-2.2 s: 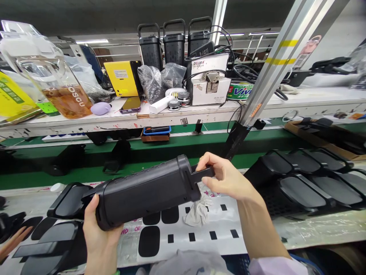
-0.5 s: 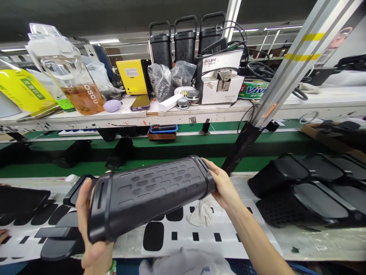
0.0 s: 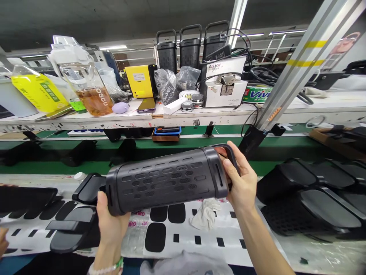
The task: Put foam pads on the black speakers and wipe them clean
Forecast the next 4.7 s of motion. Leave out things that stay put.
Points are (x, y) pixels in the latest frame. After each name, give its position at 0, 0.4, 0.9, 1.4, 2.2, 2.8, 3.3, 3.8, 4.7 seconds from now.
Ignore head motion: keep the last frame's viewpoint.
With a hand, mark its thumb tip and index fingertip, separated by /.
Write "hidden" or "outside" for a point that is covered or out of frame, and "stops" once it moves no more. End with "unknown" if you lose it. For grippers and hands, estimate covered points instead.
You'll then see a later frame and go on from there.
black speaker with handle: (167, 181) (176, 185) (172, 188) (161, 185) (163, 187) (172, 191) (184, 183) (192, 189) (194, 189)
left hand: (101, 190)/(121, 179) (101, 197)/(119, 177) (117, 189)/(132, 184) (108, 197)/(115, 190) (106, 203)/(109, 184) (134, 226)/(117, 175) (143, 196)/(139, 176) (143, 206)/(145, 179) (139, 204)/(139, 176)

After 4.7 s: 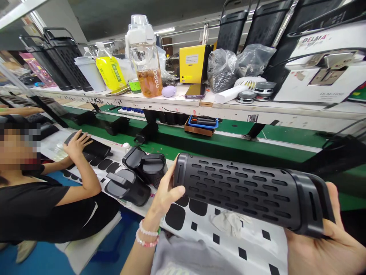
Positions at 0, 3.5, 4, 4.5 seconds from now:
black speaker with handle: (243, 192) (208, 194) stops
white wiping cloth: (228, 225) (275, 207) (273, 214) (342, 233)
clear plastic bottle with white cap: hidden hidden (275, 250) (283, 206)
right hand: (309, 215)/(324, 184) (289, 198)/(278, 199) (290, 206)/(279, 206) (354, 229)/(357, 226)

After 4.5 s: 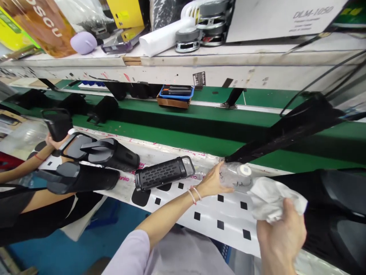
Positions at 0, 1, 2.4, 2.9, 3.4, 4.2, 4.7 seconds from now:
black speaker with handle: (164, 173) (156, 171) (155, 174) (155, 174) (155, 175) (152, 179) (154, 179)
white wiping cloth: (274, 200) (170, 160) (141, 188) (140, 184) (140, 178) (152, 208) (153, 203)
left hand: (237, 195)/(223, 161) (171, 179)/(168, 161) (151, 170)/(155, 169) (151, 170)/(155, 169) (151, 171)/(154, 171) (149, 168)/(153, 166) (147, 194)/(138, 168)
right hand: (285, 198)/(290, 193) (173, 168)/(173, 161) (144, 199)/(138, 186) (143, 195)/(138, 182) (141, 194)/(137, 181) (153, 213)/(154, 202) (157, 200)/(161, 188)

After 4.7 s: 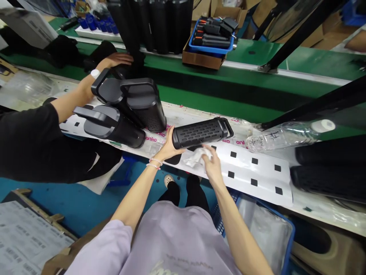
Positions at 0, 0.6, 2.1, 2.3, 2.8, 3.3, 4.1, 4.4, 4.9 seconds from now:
black speaker with handle: (200, 133) (200, 133) (199, 132) (199, 132) (199, 132) (199, 132) (196, 127) stops
white wiping cloth: (196, 158) (182, 162) (181, 160) (182, 160) (182, 160) (182, 160) (193, 181) (198, 194) (192, 205)
left hand: (185, 151)/(174, 125) (182, 148)/(176, 129) (182, 147)/(176, 128) (182, 148)/(176, 128) (181, 148)/(176, 128) (182, 148)/(176, 128) (192, 160)/(194, 155) (193, 167)/(194, 168) (182, 187)/(182, 189)
right hand: (201, 155)/(202, 145) (180, 144)/(178, 151) (180, 141)/(179, 149) (180, 142)/(179, 149) (180, 142)/(178, 150) (180, 142)/(179, 150) (189, 156)/(186, 171) (192, 167)/(187, 183) (179, 191)/(182, 199)

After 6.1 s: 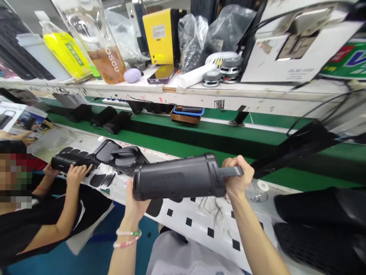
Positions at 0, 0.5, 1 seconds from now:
black speaker with handle: (180, 179) (185, 190) (185, 199)
left hand: (132, 176)/(148, 173) (149, 172)/(152, 171) (154, 177)/(161, 180)
right hand: (240, 155)/(233, 172) (268, 183)/(253, 199) (314, 211)/(283, 235)

